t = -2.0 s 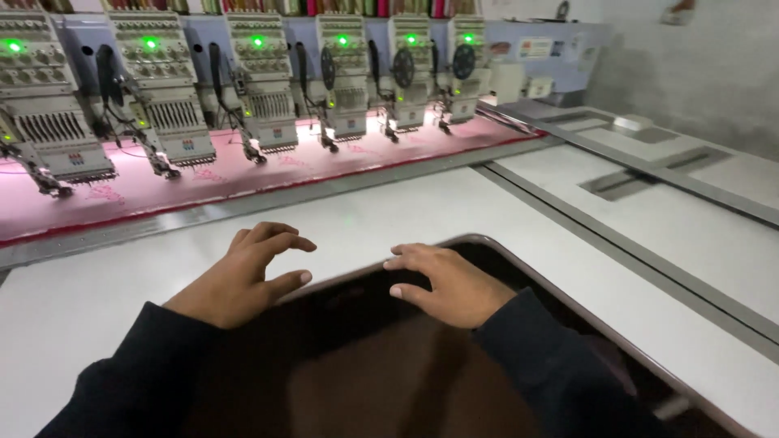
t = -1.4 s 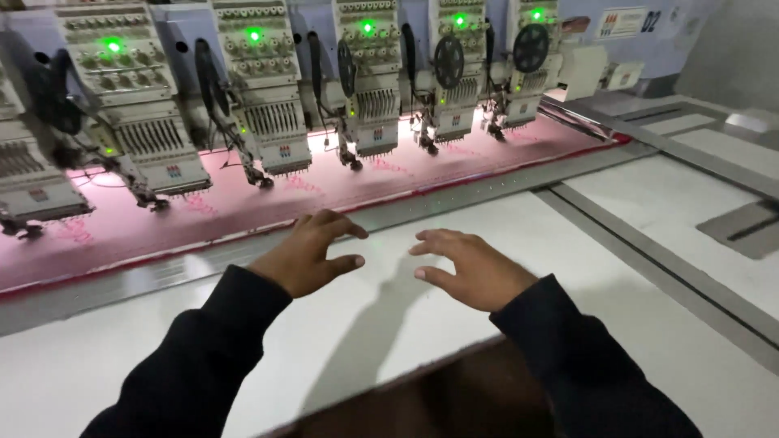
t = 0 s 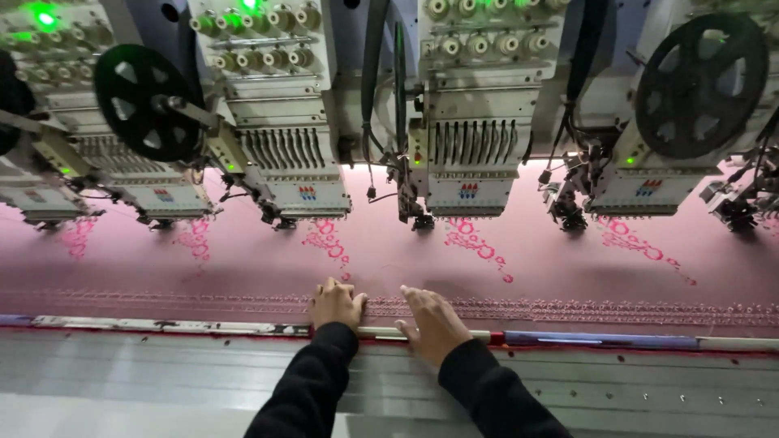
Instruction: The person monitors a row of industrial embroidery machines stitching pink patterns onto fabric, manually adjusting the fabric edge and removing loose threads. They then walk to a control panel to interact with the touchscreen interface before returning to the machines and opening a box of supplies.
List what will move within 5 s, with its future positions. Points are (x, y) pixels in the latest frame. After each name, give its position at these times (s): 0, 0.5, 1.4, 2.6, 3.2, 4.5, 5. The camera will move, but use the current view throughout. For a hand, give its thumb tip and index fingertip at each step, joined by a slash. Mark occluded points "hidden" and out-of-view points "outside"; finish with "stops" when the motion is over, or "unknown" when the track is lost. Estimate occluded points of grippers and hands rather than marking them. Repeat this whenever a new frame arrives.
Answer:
left hand: (365, 296)/(353, 301) (363, 287)/(364, 286) (355, 292)/(353, 310) (371, 318)/(362, 317) (357, 304)/(352, 302) (363, 300)/(364, 301) (355, 318)/(353, 313)
right hand: (400, 325)/(402, 288) (399, 323)/(404, 300) (397, 323)/(404, 302) (398, 319)/(411, 321) stops

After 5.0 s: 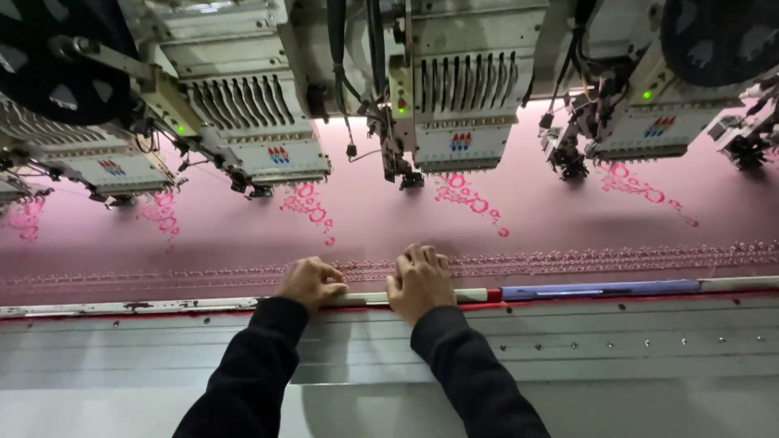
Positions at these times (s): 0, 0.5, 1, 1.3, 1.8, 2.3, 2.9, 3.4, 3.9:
left hand: (345, 286)/(343, 280) (336, 272)/(330, 277) (340, 260)/(341, 270) (323, 262)/(323, 271) (320, 262)/(321, 269) (342, 270)/(335, 259) (318, 266)/(321, 270) (303, 276)/(301, 275) (300, 272)/(301, 272)
right hand: (390, 284)/(404, 281) (390, 280)/(405, 278) (388, 284)/(401, 284) (348, 287)/(349, 280) (344, 271)/(344, 268) (380, 262)/(380, 262) (371, 273)/(369, 271) (358, 274)/(356, 272) (331, 272)/(328, 271)

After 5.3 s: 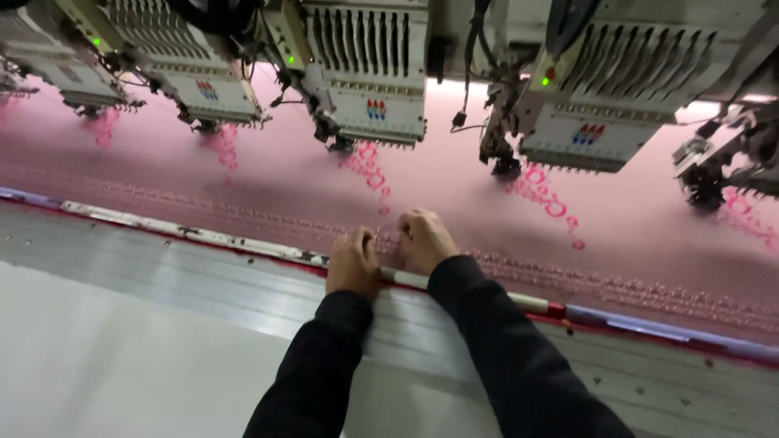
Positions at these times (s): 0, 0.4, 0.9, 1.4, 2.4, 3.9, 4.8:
left hand: (371, 242)/(370, 243) (374, 243)/(373, 242) (364, 239)/(364, 238) (371, 242)/(369, 240) (371, 237)/(369, 239) (532, 276)/(534, 267) (547, 288)/(541, 279)
right hand: (402, 232)/(399, 229) (407, 221)/(404, 223) (411, 245)/(401, 235) (393, 243)/(396, 240) (392, 239)/(392, 234) (563, 256)/(569, 252) (576, 273)/(575, 269)

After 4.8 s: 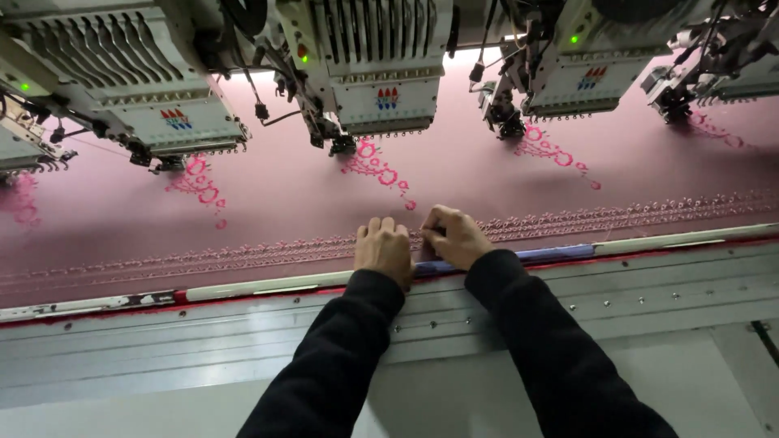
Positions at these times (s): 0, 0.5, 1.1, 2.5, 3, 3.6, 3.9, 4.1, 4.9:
left hand: (407, 253)/(400, 246) (407, 242)/(399, 243) (397, 230)/(402, 232) (399, 236)/(421, 223) (375, 261)/(379, 263) (376, 255)/(373, 248) (373, 247)/(370, 240) (381, 245)/(385, 241) (363, 241)/(369, 243)
right hand: (424, 233)/(423, 229) (419, 236)/(414, 228) (423, 238)/(424, 233) (445, 242)/(423, 210) (433, 250)/(422, 240) (429, 258)/(425, 251) (427, 258)/(423, 250) (427, 260)/(424, 251) (433, 261)/(424, 245)

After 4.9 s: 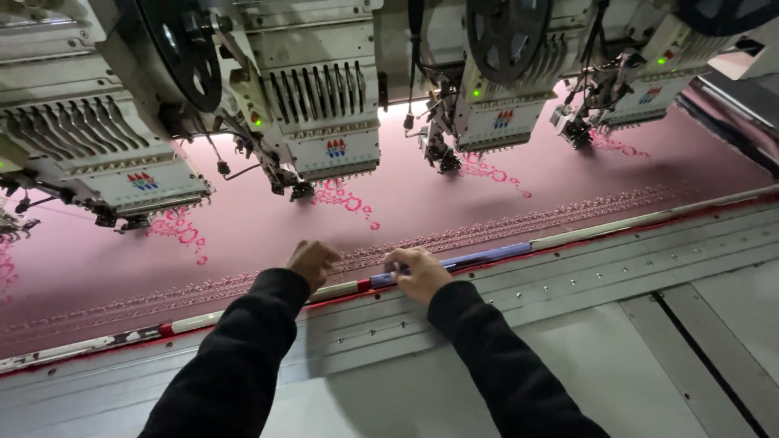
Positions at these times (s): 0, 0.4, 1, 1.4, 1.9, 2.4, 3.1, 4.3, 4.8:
left hand: (330, 264)/(336, 265) (336, 284)/(353, 271) (335, 270)/(331, 269) (321, 266)/(321, 262) (335, 260)/(332, 258) (344, 240)/(329, 256) (404, 255)/(409, 248) (443, 213)/(438, 212) (445, 217)/(439, 205)
right hand: (392, 276)/(383, 263) (394, 273)/(385, 265) (393, 277)/(389, 268) (392, 278)/(387, 269) (390, 277)/(385, 269) (373, 265)/(361, 243) (440, 285)/(432, 254) (465, 184)/(462, 177) (473, 172)/(472, 171)

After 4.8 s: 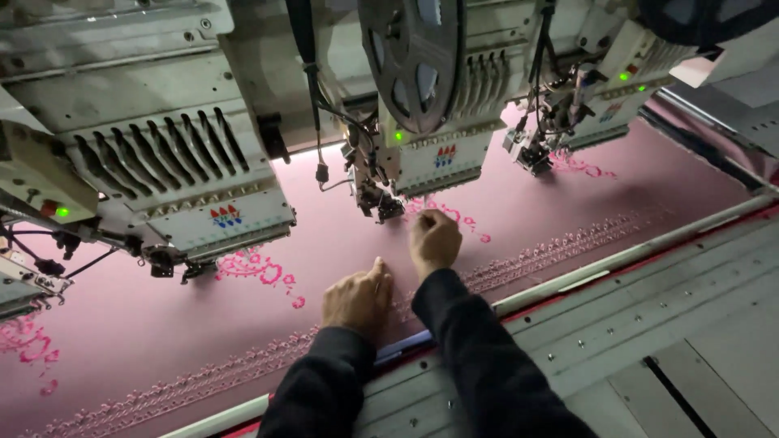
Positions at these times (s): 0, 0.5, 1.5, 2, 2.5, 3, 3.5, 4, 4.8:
left hand: (389, 280)/(382, 261) (389, 281)/(379, 259) (386, 278)/(381, 258) (389, 282)/(384, 261) (451, 269)/(454, 252) (494, 257)/(498, 246) (493, 253)/(492, 246) (486, 252)/(484, 241) (459, 253)/(463, 241)
right hand: (421, 213)/(420, 212) (401, 213)/(408, 208) (426, 192)/(422, 188) (513, 229)/(518, 219) (540, 227)/(542, 220) (535, 222)/(541, 221) (597, 173)/(585, 188) (599, 150)/(594, 150) (630, 150)/(626, 148)

